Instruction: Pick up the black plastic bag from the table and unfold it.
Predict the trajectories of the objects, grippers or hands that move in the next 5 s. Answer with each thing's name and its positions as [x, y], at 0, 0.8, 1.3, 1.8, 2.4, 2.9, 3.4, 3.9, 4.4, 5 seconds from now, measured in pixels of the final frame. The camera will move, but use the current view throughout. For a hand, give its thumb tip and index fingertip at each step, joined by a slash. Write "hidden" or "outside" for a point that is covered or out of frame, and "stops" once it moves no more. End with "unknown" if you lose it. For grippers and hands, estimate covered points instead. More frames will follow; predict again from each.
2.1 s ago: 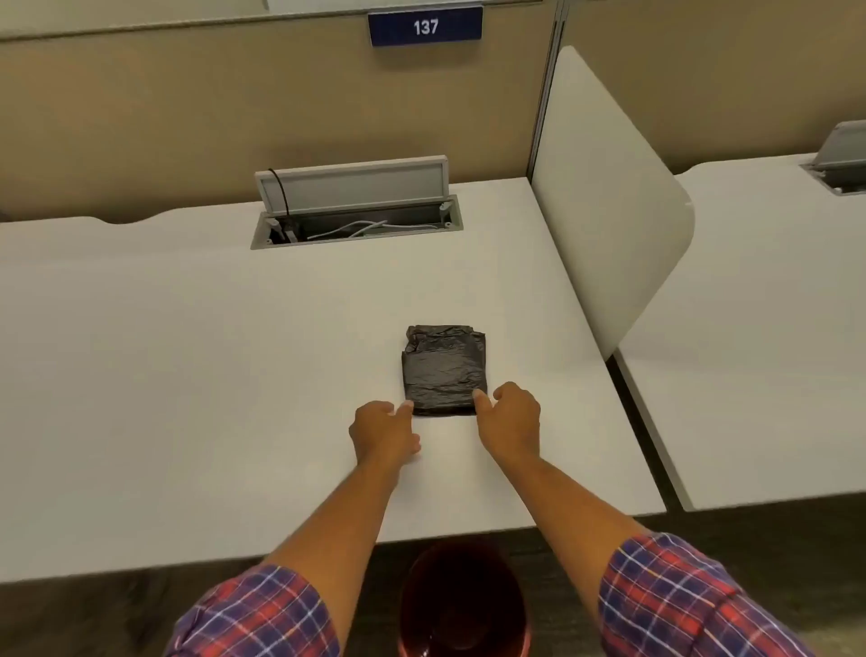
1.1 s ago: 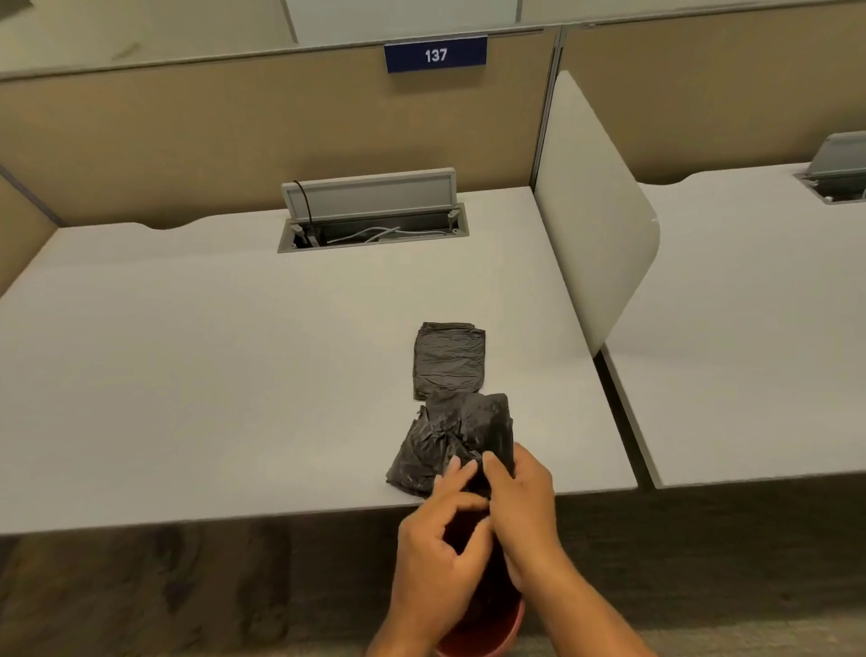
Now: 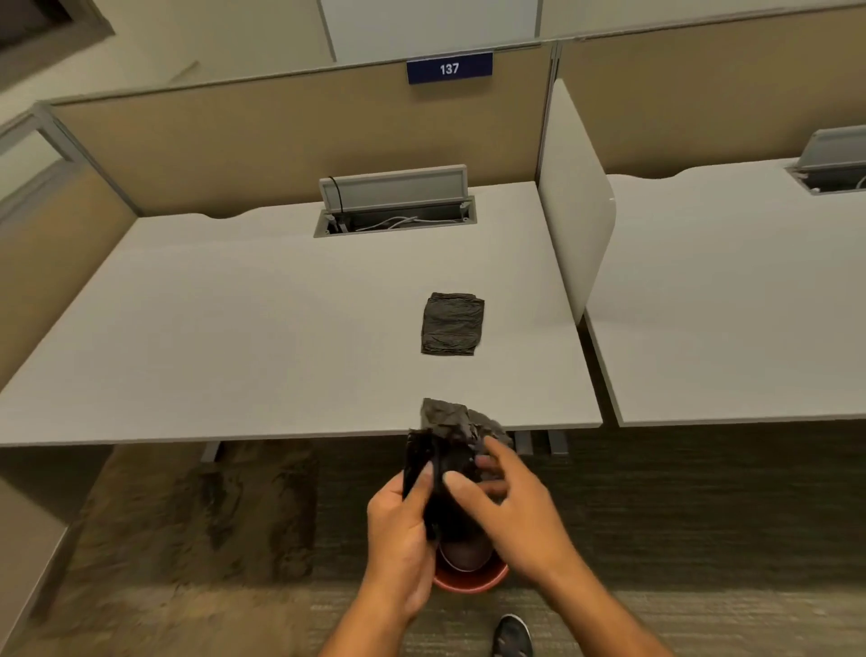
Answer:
black plastic bag: [453, 467] [372, 519] [360, 564] [331, 618] [368, 596] [398, 614] [418, 607] [421, 616] [408, 605] [403, 585]
left hand: [437, 467]/[449, 461] [296, 501]/[308, 498] [312, 540]/[322, 540] [320, 568]/[325, 581] [323, 558]/[322, 564] [375, 585]/[366, 585] [341, 531]/[353, 525] [375, 510]/[385, 514] [331, 532]/[351, 509] [342, 523]/[360, 492]
right hand: [441, 474]/[464, 439] [444, 490]/[421, 501] [390, 531]/[368, 539] [355, 574]/[342, 586] [426, 587]/[453, 568] [403, 549]/[400, 585] [494, 533]/[482, 542] [454, 527]/[484, 473] [465, 510]/[452, 496] [430, 552]/[450, 476]

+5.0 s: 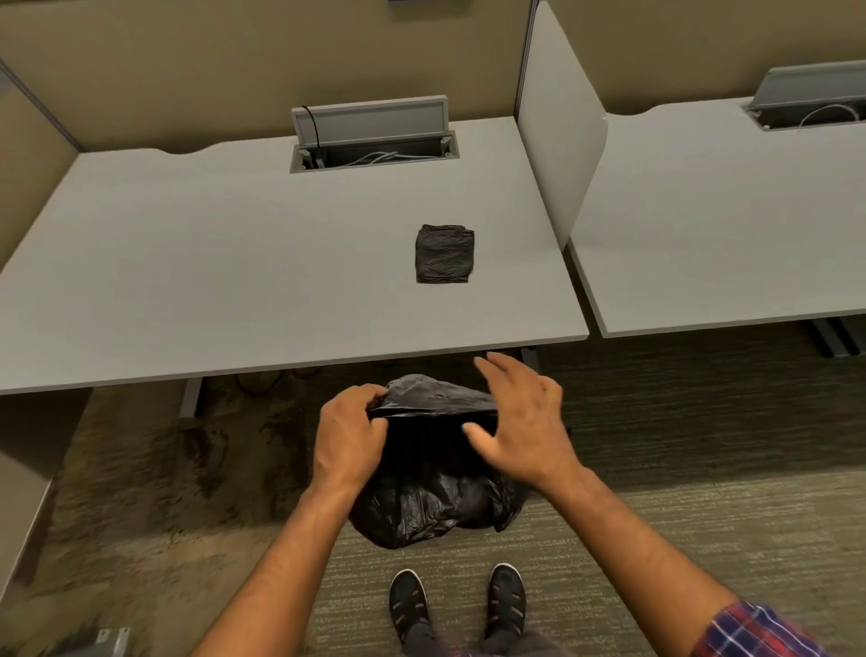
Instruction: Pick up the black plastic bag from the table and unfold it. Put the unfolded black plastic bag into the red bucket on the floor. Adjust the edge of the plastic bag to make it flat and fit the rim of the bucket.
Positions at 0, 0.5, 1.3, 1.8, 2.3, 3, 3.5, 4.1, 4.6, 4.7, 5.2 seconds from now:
black plastic bag: [436, 463] [439, 489] [462, 468] [461, 468] [457, 446] [456, 440] [456, 447] [453, 450] stops
left hand: [374, 417]/[388, 391] [357, 428]/[371, 411] [385, 462]/[391, 443] [411, 458]/[418, 452] [418, 418]/[424, 422] [409, 417]/[411, 427] [403, 452]/[407, 448] [400, 467]/[401, 460] [436, 466]/[430, 475] [454, 472]/[441, 481] [419, 495]/[419, 493]
right hand: [461, 430]/[472, 368] [494, 404]/[476, 393] [551, 447]/[548, 432] [512, 458]/[519, 453] [505, 416]/[498, 415] [498, 427]/[491, 435] [507, 469]/[506, 463] [493, 498]/[495, 496] [470, 509]/[473, 507] [466, 510]/[467, 511] [483, 487]/[496, 488]

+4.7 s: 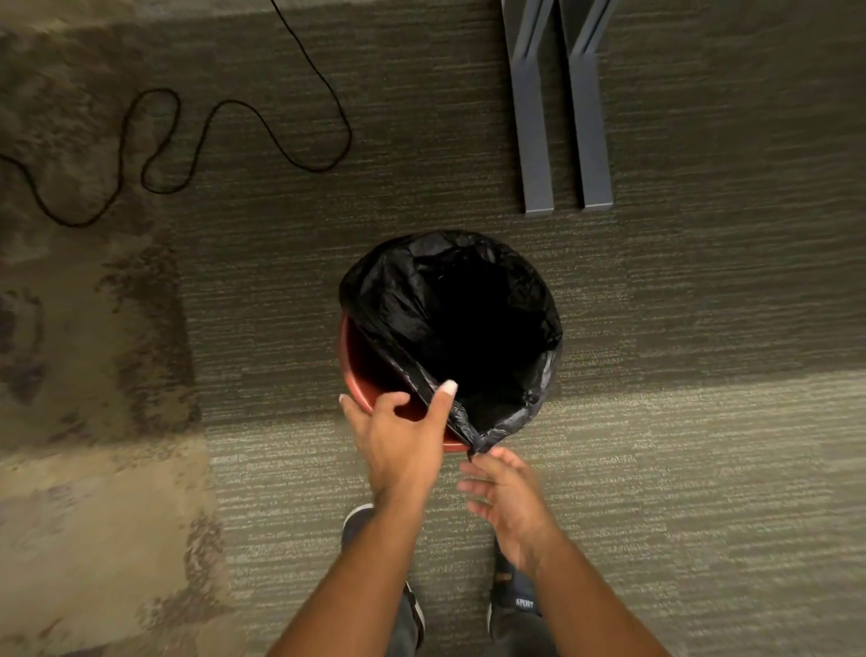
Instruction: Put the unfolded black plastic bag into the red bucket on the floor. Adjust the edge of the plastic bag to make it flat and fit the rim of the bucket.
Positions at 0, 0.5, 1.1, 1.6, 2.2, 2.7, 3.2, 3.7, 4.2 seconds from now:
black plastic bag: [456, 335] [456, 344] [464, 376] [457, 377] [456, 378] [461, 385] [465, 388] [469, 381] [475, 386]
left hand: [450, 389]/[421, 401] [374, 427]/[372, 425] [347, 407]/[359, 395] [341, 387]/[351, 379] [337, 363]/[348, 359] [354, 329]/[363, 340] [362, 331]/[368, 339] [360, 322]/[379, 319] [391, 357]/[378, 346]
right hand: [472, 459]/[476, 460] [509, 411]/[534, 407] [507, 390]/[526, 375] [452, 279]/[451, 275] [453, 258]/[469, 263] [495, 275]/[487, 284] [434, 283]/[443, 258] [447, 263]/[454, 264] [476, 280]/[473, 277]

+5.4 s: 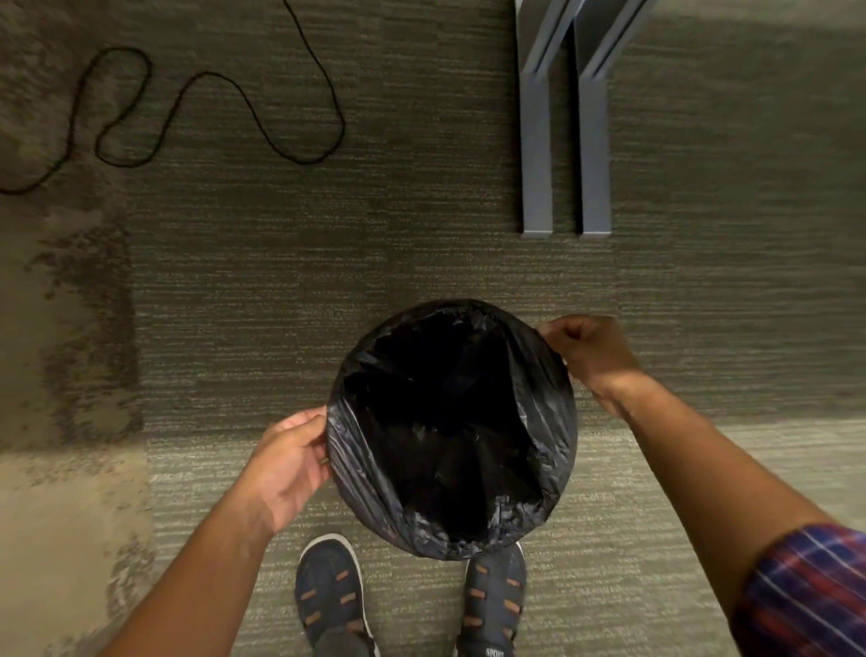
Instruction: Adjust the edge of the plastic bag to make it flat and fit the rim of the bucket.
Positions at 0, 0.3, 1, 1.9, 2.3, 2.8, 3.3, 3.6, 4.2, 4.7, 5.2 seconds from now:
black plastic bag: [452, 428] [458, 424] [458, 424] [456, 421] [454, 421] [461, 419] [462, 419] [464, 414] [463, 422] [457, 402] [445, 261]
red bucket: [452, 429] [462, 431] [467, 434] [463, 442] [456, 441] [453, 433] [458, 436] [458, 435] [473, 446] [477, 429] [471, 254]
left hand: [333, 420]/[352, 414] [345, 411]/[358, 406] [337, 393]/[363, 397] [377, 465]/[349, 456] [365, 470]/[345, 442] [362, 470]/[333, 453] [363, 465]/[345, 445] [361, 463]/[350, 444] [360, 469]/[354, 455] [350, 446]/[353, 442] [353, 320]/[367, 312]
right hand: [538, 328]/[533, 342] [550, 329]/[541, 347] [569, 346]/[533, 367] [466, 469]/[463, 423] [450, 450]/[462, 426] [426, 375]/[436, 362] [384, 430]/[389, 433] [441, 421]/[443, 428] [555, 475]/[597, 458] [553, 451]/[555, 436] [540, 313]/[537, 309]

